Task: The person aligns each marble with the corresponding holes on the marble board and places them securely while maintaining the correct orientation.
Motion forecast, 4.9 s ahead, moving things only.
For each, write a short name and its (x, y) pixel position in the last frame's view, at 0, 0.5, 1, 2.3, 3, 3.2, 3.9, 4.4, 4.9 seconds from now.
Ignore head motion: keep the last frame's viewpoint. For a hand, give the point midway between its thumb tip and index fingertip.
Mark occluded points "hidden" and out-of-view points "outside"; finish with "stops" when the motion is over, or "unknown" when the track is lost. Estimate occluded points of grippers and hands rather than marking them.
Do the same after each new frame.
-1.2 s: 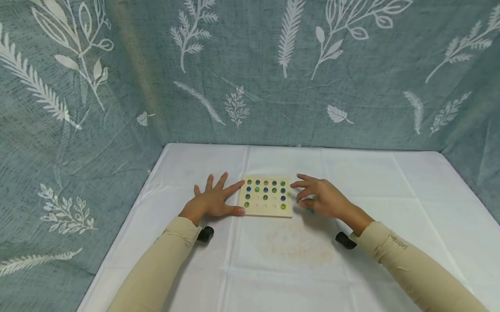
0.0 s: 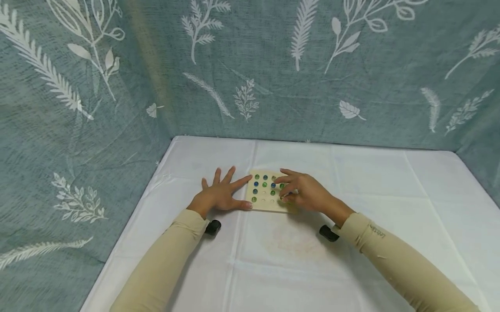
right hand: (270, 198) (264, 197) (261, 200) (261, 201) (295, 191) (304, 190) (310, 195) stops

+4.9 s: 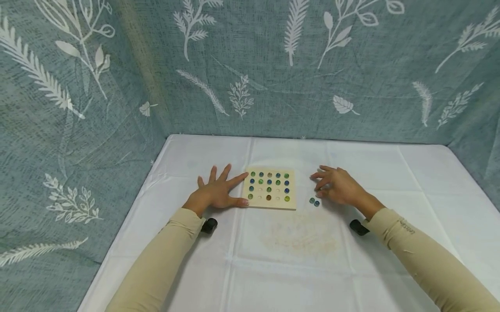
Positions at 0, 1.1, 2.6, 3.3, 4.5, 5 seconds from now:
green marble: (316, 192) (306, 190) (282, 186) (272, 187) (258, 189) (257, 190)
right hand: (304, 192) (293, 190) (272, 187) (261, 187) (248, 190) (247, 191)

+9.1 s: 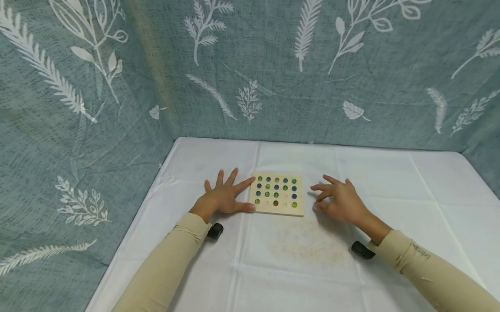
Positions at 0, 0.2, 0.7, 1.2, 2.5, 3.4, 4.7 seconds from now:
teal-green marble: (316, 205) (313, 203) (304, 196) (296, 195) (287, 193) stops
right hand: (304, 203) (301, 202) (292, 196) (283, 193) (276, 193) (274, 193) (311, 206)

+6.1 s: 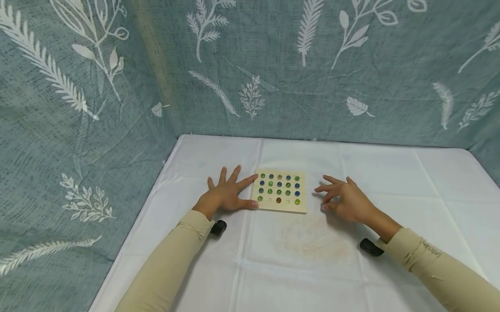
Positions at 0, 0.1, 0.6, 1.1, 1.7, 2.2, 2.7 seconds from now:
blue-green marble: (323, 206) (322, 205) (317, 205) (312, 204) (299, 202) (292, 202) (287, 202)

